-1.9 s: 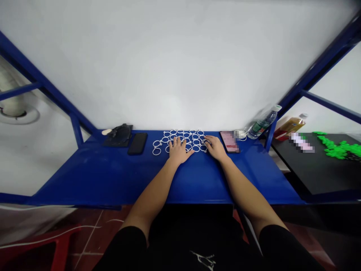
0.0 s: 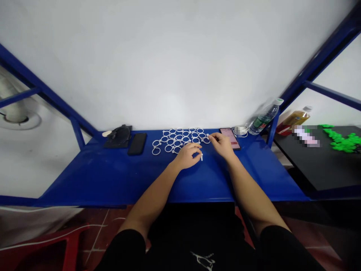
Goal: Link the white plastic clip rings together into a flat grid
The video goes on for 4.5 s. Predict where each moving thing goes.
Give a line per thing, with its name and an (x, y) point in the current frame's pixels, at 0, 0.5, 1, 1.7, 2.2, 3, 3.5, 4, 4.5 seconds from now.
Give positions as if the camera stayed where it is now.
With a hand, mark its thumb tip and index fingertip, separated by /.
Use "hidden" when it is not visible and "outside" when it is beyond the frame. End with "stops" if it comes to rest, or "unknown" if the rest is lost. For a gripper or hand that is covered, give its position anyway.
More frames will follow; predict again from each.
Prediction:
white plastic clip ring: (201, 157) (202, 166) (199, 170) (199, 170) (199, 170) (210, 183) (215, 176) stops
white plastic clip ring: (206, 140) (204, 142) (199, 144) (197, 149) (203, 161) hidden hidden (205, 169) (205, 169)
white plastic clip ring: (210, 137) (210, 137) (210, 137) (210, 137) (209, 138) (208, 142) (210, 136) (198, 141) (198, 143)
left hand: (201, 154)/(201, 155) (208, 168)/(208, 167) (197, 148)/(199, 144) (196, 148)/(195, 153) (202, 161)/(198, 160) (214, 176)/(215, 162) (219, 176)/(224, 174) (196, 144)/(197, 139) (196, 144)/(197, 144)
right hand: (208, 137)/(207, 139) (204, 146)/(201, 140) (203, 144)/(200, 143) (199, 148)/(196, 150) (206, 144)/(205, 137) (206, 144)/(207, 141) (209, 136)/(207, 135) (202, 142)/(201, 141) (202, 144)/(199, 146)

